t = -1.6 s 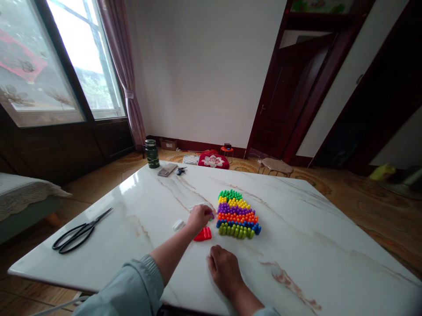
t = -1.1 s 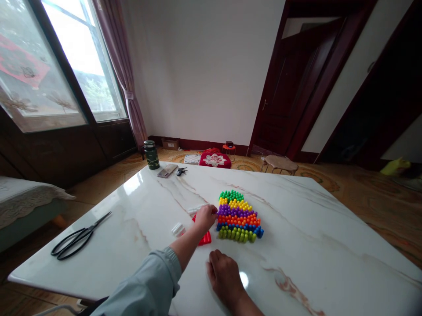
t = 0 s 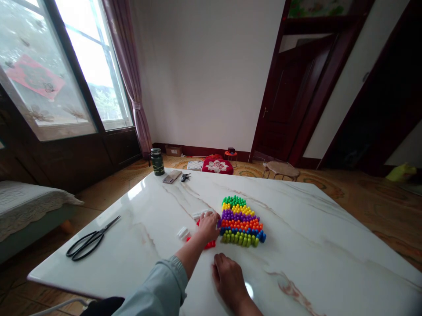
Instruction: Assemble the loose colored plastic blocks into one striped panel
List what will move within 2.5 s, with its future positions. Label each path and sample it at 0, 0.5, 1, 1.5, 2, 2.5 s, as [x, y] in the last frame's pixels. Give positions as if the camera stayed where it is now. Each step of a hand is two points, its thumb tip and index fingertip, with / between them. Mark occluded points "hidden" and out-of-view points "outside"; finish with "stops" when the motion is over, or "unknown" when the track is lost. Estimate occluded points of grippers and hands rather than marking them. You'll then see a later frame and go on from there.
left hand: [218, 230]/[220, 220] [217, 224]/[220, 219] [218, 218]/[224, 216] [213, 223]/[217, 218] [205, 254]/[200, 233] [205, 253]/[200, 232]

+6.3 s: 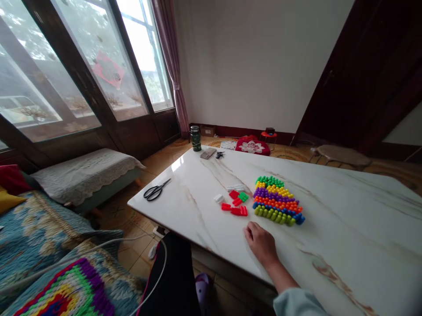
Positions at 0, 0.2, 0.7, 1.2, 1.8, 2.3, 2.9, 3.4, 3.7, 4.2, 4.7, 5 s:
white plastic block: [240, 187] [240, 187] [240, 187] [240, 187] [244, 189] [248, 191] [277, 229] [279, 227] [268, 221] [261, 215] stops
red plastic block: [236, 212] [236, 212] [236, 212] [235, 208] [241, 195] stops
right hand: [247, 229]/[248, 234] [247, 229]/[249, 234] [248, 228]/[247, 232] [243, 212]/[236, 206] [238, 187]/[234, 188] [247, 191]/[246, 190] [288, 234]/[281, 227] [285, 230]/[282, 226] [273, 222]/[273, 220] [261, 226]/[258, 221] [236, 197]/[230, 192] [230, 192]/[227, 187]

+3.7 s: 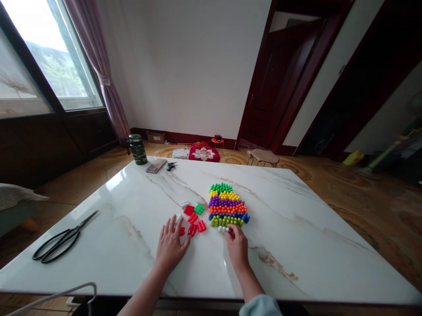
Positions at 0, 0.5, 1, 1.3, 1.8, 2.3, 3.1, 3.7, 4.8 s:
white plastic block: [185, 203] [185, 203] [185, 203] [182, 204] [186, 207] [196, 236] [195, 243] [226, 237] [228, 228]
white plastic block: hidden hidden hidden hidden [178, 218] [164, 218] [197, 225] stops
left hand: [187, 235]/[182, 218] [187, 235]/[182, 218] [187, 235]/[181, 218] [187, 234]/[178, 216] [187, 233]/[183, 219] [175, 229]/[173, 219] [185, 249]/[191, 248] [189, 241]/[193, 242] [187, 242]/[193, 242]
right hand: [227, 230]/[227, 227] [218, 238]/[214, 233] [190, 215]/[184, 209] [185, 208]/[181, 202] [187, 209]/[187, 202] [201, 241]/[197, 238] [196, 245]/[190, 236] [231, 237]/[229, 235] [224, 236]/[223, 240]

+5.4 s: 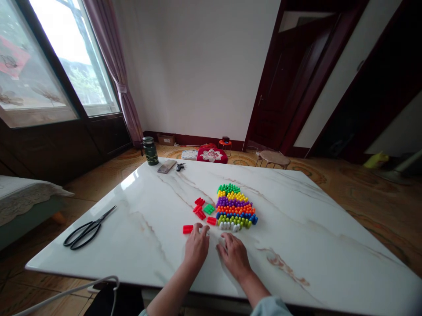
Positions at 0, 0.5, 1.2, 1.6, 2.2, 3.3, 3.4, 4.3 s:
white plastic block: [202, 228] [212, 245] [244, 237] [245, 229] stops
red plastic block: [188, 229] [188, 229] [188, 229] [188, 229] [188, 229] hidden hidden [204, 245]
red plastic block: [212, 220] [212, 220] [212, 220] [212, 220] [212, 220] [213, 221] [213, 222] [216, 241]
left hand: [205, 237]/[209, 229] [208, 249]/[214, 239] [209, 251]/[213, 240] [208, 249]/[213, 239] [208, 248]/[213, 239] [207, 227]/[213, 219] [211, 225]/[212, 219] [211, 243]/[212, 245]
right hand: [221, 244]/[220, 238] [219, 248]/[212, 243] [246, 238]/[244, 233] [247, 230]/[246, 226] [249, 229]/[249, 225] [220, 244]/[217, 246] [220, 244]/[217, 246] [220, 244]/[216, 237]

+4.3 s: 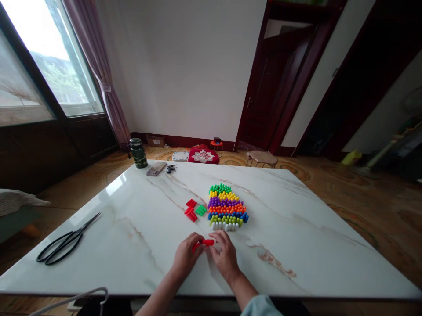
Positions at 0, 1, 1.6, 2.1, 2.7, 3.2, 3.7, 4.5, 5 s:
red plastic block: [196, 247] [193, 239] [196, 235] [207, 237] [228, 234] [222, 228] stops
red plastic block: [208, 242] [218, 233] [215, 229] stops
red plastic block: [191, 204] [191, 204] [191, 204] [191, 204] [191, 204] [191, 204] [191, 203] [188, 222] [193, 220]
left hand: [203, 244]/[204, 246] [194, 246]/[201, 230] [198, 238]/[201, 230] [203, 243]/[206, 231] [202, 240]/[205, 235] [201, 242]/[205, 237] [197, 214]/[193, 199] [190, 231]/[195, 228] [196, 233]/[199, 220]
right hand: [213, 245]/[208, 237] [220, 240]/[218, 244] [205, 240]/[198, 228] [211, 238]/[210, 237] [230, 240]/[229, 242] [222, 239]/[221, 240] [214, 247]/[216, 252] [214, 245]/[214, 249] [198, 239]/[194, 236]

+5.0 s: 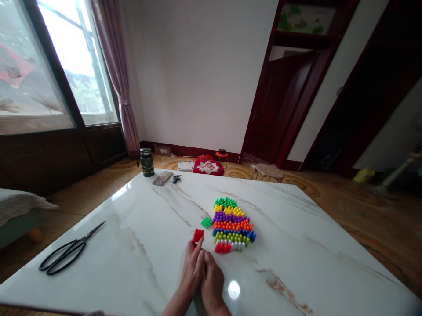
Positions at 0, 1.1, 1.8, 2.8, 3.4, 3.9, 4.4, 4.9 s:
red plastic block: [198, 235] [191, 235] [197, 227] [197, 227] [197, 227] [197, 227] [194, 224] [196, 229]
red plastic block: hidden [189, 254] [193, 257] [193, 259] [192, 263] [195, 260] [196, 257] [198, 253]
red plastic block: hidden [202, 237] [205, 251] [234, 256] [240, 254] stops
left hand: [200, 251]/[203, 236] [182, 245]/[194, 239] [203, 251]/[199, 252] [204, 250]/[206, 252] [188, 245]/[199, 242] [186, 247]/[194, 240] [182, 247]/[182, 236] [192, 245]/[186, 235]
right hand: [202, 258]/[197, 253] [203, 255]/[207, 242] [209, 256]/[209, 252] [238, 258]/[237, 252] [238, 260]/[237, 254] [195, 265]/[191, 252] [194, 226]/[195, 222] [196, 229]/[194, 236]

